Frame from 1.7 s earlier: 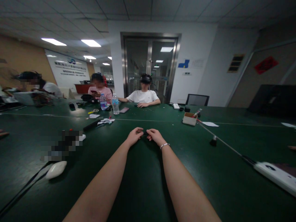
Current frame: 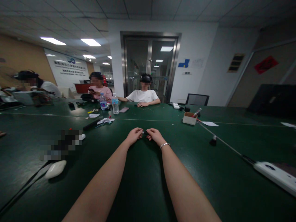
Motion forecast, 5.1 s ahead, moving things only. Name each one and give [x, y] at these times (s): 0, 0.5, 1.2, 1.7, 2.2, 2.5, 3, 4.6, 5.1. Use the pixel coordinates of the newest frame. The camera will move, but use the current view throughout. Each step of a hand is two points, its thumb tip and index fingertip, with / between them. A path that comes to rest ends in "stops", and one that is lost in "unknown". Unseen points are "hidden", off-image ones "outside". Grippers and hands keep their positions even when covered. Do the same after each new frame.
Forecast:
small black switch with metal tip: [213, 141] [213, 141] [213, 141] [213, 141] [213, 141] [213, 141] [213, 141] hidden [196, 136]
left hand: [142, 131]/[143, 130] [143, 133]/[144, 130] [143, 132]/[144, 131] [144, 132]/[143, 132] [143, 131]/[143, 130] [143, 131]/[142, 132] [145, 133]/[143, 131] [97, 131]/[93, 132] [97, 131]/[91, 132]

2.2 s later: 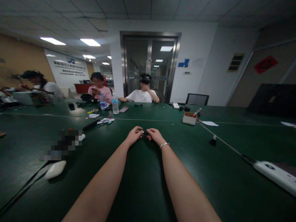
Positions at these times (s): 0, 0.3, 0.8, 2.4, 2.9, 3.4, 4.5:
small black switch with metal tip: [145, 133] [145, 133] [145, 133] hidden hidden [91, 133] [93, 134]
small black switch with metal tip: [213, 141] [213, 141] [213, 141] hidden [195, 136] [148, 131] [148, 132]
left hand: [143, 131]/[143, 130] [143, 131]/[142, 131] [144, 133]/[143, 131] [97, 131]/[93, 132] [97, 131]/[91, 132] [95, 131]/[94, 131] [119, 126]/[121, 123]

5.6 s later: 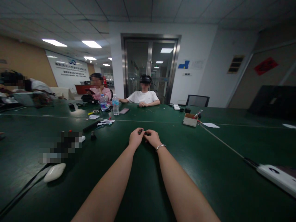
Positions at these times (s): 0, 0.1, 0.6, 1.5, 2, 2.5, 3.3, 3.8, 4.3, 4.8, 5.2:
right hand: [143, 135]/[143, 134] [144, 135]/[143, 133] [147, 132]/[147, 131] stops

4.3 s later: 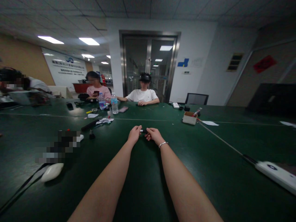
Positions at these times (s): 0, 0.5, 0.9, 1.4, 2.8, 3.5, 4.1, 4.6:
right hand: [146, 129]/[146, 132] [146, 129]/[145, 131] [146, 129]/[145, 131] [146, 129]/[145, 132] [146, 129]/[145, 132] [146, 128]/[145, 129] [143, 131]/[146, 124] [144, 131]/[144, 130]

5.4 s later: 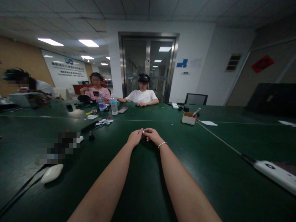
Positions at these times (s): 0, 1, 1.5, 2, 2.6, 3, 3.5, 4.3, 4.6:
left hand: [143, 128]/[143, 135] [72, 143]/[68, 135] unknown
right hand: [142, 133]/[142, 132] [143, 133]/[143, 131] [143, 133]/[143, 131] [143, 133]/[143, 131] [144, 131]/[145, 130] [146, 131]/[146, 128] [146, 127]/[146, 130] [146, 130]/[146, 128] [145, 131]/[146, 129]

